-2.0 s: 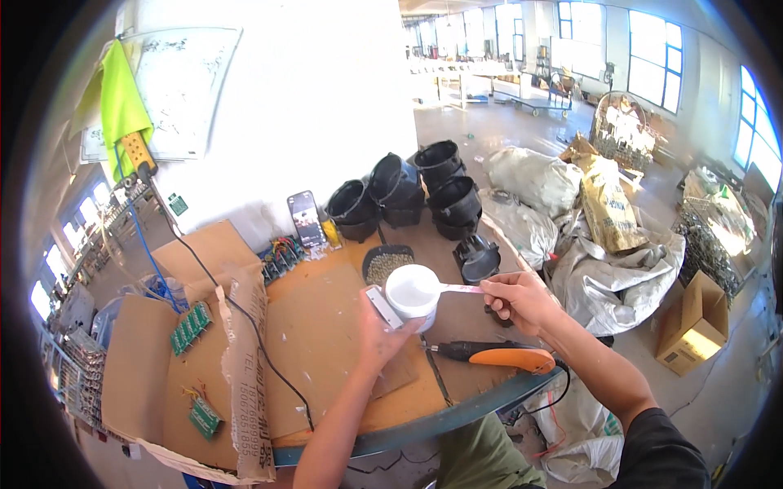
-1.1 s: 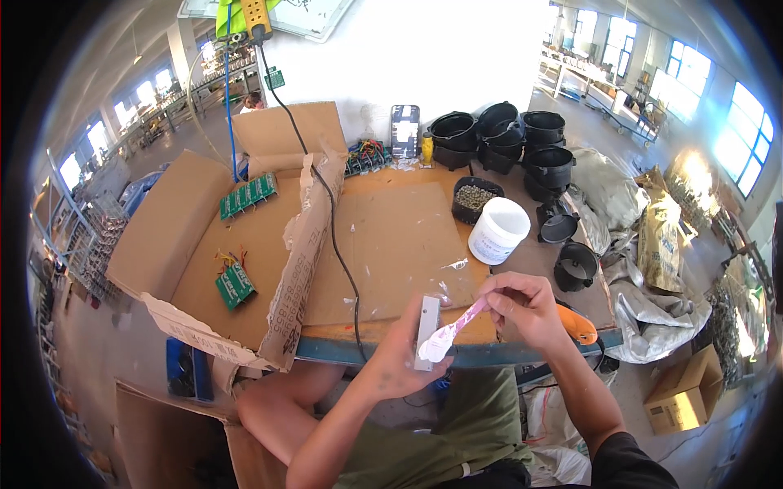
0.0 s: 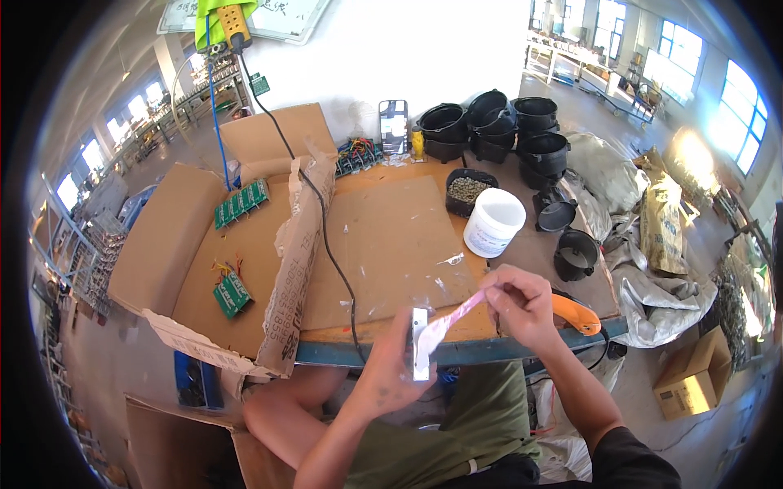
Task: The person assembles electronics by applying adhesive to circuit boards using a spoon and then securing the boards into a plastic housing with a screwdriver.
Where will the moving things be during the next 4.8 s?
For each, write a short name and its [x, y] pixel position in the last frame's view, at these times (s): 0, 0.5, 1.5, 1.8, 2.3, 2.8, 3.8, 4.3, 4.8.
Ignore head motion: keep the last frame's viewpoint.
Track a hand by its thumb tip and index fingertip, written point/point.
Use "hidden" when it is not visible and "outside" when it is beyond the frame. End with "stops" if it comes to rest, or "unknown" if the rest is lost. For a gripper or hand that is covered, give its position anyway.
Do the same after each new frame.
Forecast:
pink plastic spoon: [454, 317] [457, 324] [458, 298] [456, 309] hidden hidden [522, 218] stops
green circuit board with wires: [420, 344] [423, 353] [414, 359] [408, 358] [407, 318] [428, 307] [329, 365] [343, 384] [397, 409]
round black plastic housing: [576, 254] [576, 254] [576, 254] [576, 254] [576, 254] [576, 254] [600, 253] [495, 285] [444, 312]
left hand: [433, 364]/[428, 317] [443, 374]/[438, 326] [430, 385]/[436, 333] [427, 384]/[434, 331] [436, 336]/[414, 287] [448, 328]/[440, 283] [371, 381]/[344, 338] [388, 403]/[364, 358] [444, 463]/[426, 366]
right hand: [493, 290]/[486, 288] [493, 295]/[486, 292] [497, 275]/[487, 272] [494, 279]/[482, 290] [558, 208]/[565, 209] [597, 265]/[601, 271] [599, 269]/[616, 244] [507, 294]/[490, 298] [428, 375]/[403, 389]

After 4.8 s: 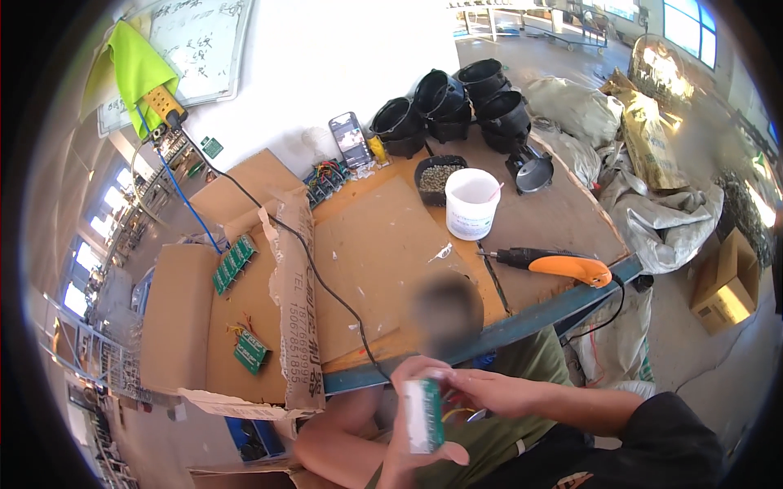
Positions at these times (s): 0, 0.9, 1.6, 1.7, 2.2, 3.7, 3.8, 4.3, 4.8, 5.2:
green circuit board with wires: [425, 416] [463, 311] [442, 311] [437, 308] [447, 306] stops
orange and black electric screwdriver: [553, 264] [553, 264] [553, 264] [553, 264] [553, 264] [674, 279] [654, 286] [587, 315] [588, 327] [590, 265]
left hand: [475, 460]/[437, 371] [475, 361]/[403, 300] [477, 332]/[411, 296] [478, 327]/[409, 299] [449, 332]/[370, 314] [387, 360]/[396, 363] [419, 363]/[429, 362] [438, 359]/[448, 349] [439, 361]/[458, 353] [453, 348]/[398, 309]
right hand: [447, 375]/[429, 393] [503, 297]/[491, 297] [486, 318]/[457, 313] [474, 314]/[450, 308] [493, 292]/[487, 242] [643, 268]/[638, 204] [603, 295]/[605, 219] [561, 316]/[560, 246] [585, 343]/[592, 275] [593, 281]/[597, 221]

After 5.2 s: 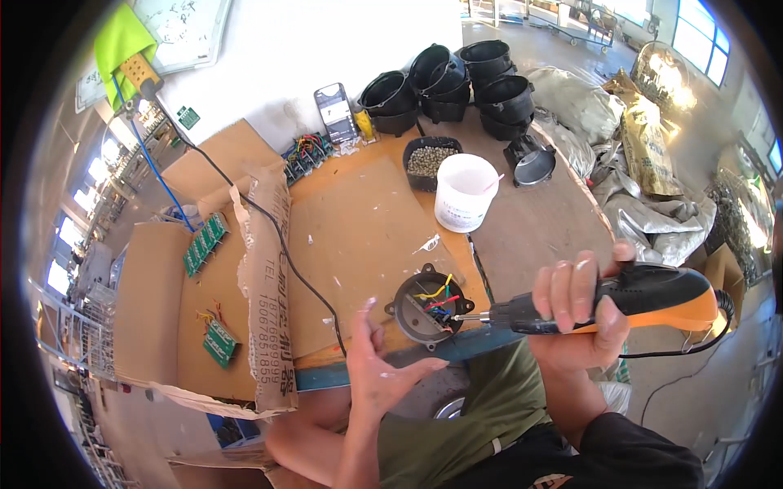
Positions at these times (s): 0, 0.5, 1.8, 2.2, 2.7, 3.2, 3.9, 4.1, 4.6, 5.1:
green circuit board with wires: [432, 308] [432, 308] [431, 311] [434, 311] [429, 306] [432, 308] [467, 307] stops
round black plastic housing: [429, 307] [429, 307] [431, 307] [432, 308] [425, 306] [428, 305] [464, 307] stops
orange and black electric screwdriver: [618, 302] [559, 317] [517, 307] [519, 306] [501, 298] [500, 291] [566, 274] [626, 309] [618, 317] [613, 329]
left hand: [436, 353]/[378, 306] [469, 356]/[396, 316] [459, 354]/[424, 326] [459, 352]/[422, 324] [456, 350]/[421, 321] [456, 350]/[425, 319] [350, 353]/[352, 348] [387, 364]/[395, 353] [466, 366]/[471, 365] [466, 367]/[471, 370]
right hand: [608, 308]/[618, 239] [489, 331]/[508, 270] [447, 326]/[442, 285] [449, 321]/[452, 274] [439, 312]/[435, 279] [441, 317]/[426, 260] [472, 315]/[457, 264] [592, 347]/[609, 285] [610, 342]/[617, 299] [615, 354]/[631, 309]

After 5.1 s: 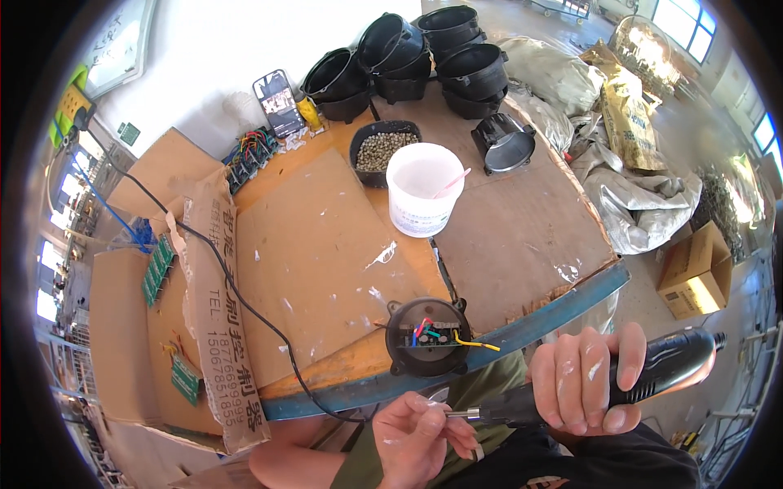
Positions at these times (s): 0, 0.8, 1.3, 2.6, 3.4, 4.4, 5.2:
green circuit board with wires: [429, 336] [424, 338] [421, 339] [424, 336] hidden hidden [451, 319]
round black plastic housing: [427, 337] [421, 338] [419, 341] [422, 338] [417, 339] hidden [453, 314]
orange and black electric screwdriver: [606, 381] [567, 277] [535, 302] [499, 316] [497, 324] [476, 337] [570, 232]
left hand: [431, 410]/[438, 409] [458, 356]/[376, 319] [464, 350]/[407, 317] [464, 349]/[442, 337] [463, 350]/[447, 332] [471, 346]/[457, 312] [476, 344]/[466, 324]
right hand: [604, 420]/[631, 374] [468, 331]/[459, 271] [446, 340]/[435, 294] [432, 351]/[393, 328] [426, 359]/[392, 343] [435, 395]/[408, 344] [488, 299]/[475, 250]

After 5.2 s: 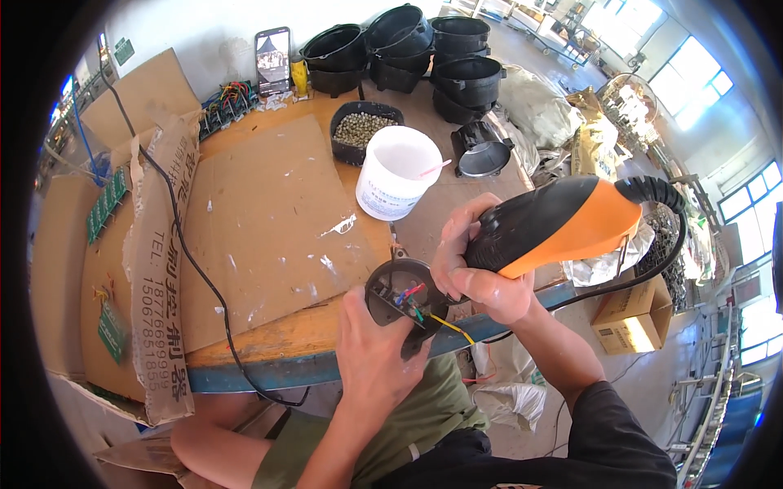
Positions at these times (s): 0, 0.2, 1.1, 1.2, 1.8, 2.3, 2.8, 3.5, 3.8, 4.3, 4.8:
orange and black electric screwdriver: [544, 229] [537, 236] [538, 240] [537, 235] [610, 286] [605, 269] [616, 274] [625, 274] [606, 252] [549, 222] [540, 253]
left hand: [423, 336]/[416, 313] [422, 336]/[414, 314] [422, 332]/[415, 316] [422, 333]/[413, 316] [447, 383]/[400, 333] [427, 339]/[424, 323] [423, 332]/[425, 318] [432, 322]/[432, 311] [438, 346]/[357, 285] [433, 334]/[359, 282] [432, 336]/[370, 284]
right hand: [455, 281]/[449, 231] [450, 285]/[444, 233] [451, 288]/[449, 240] [451, 285]/[450, 236] [619, 302]/[632, 244] [619, 287]/[627, 231] [605, 306]/[621, 245] [573, 328]/[613, 267] [529, 298]/[544, 233] [462, 286]/[454, 239] [441, 303]/[444, 271]

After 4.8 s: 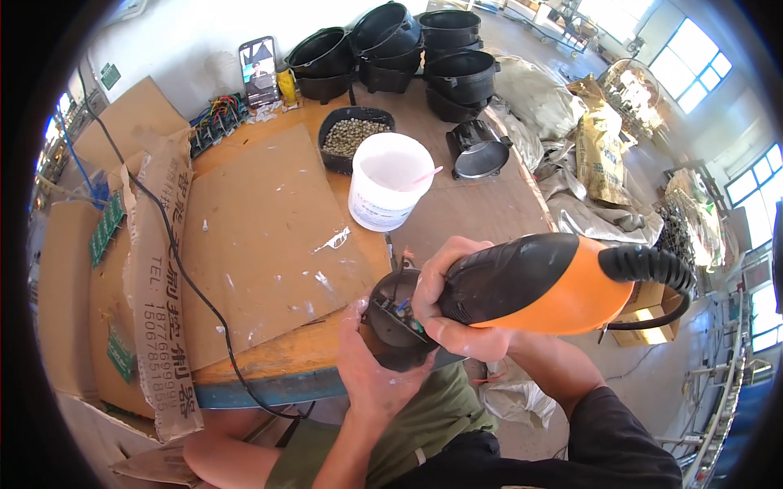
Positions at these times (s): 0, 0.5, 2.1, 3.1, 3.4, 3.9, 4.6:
round black plastic housing: [399, 318] [394, 318] [445, 336] hidden hidden hidden hidden
orange and black electric screwdriver: [529, 285] [525, 288] [615, 304] [495, 268] [488, 265] [509, 291] [509, 291]
green circuit board with wires: [121, 355] [121, 355] [121, 355] [121, 355] [131, 340] [186, 457] [199, 435]
left hand: [432, 348]/[365, 300] [425, 344]/[362, 296] [447, 368]/[392, 310] unknown
right hand: [433, 323]/[433, 291] [432, 319]/[421, 270] [458, 290]/[443, 258] [524, 236]/[481, 251] [507, 234]/[466, 252] [187, 449]/[189, 408] [202, 439]/[212, 419]

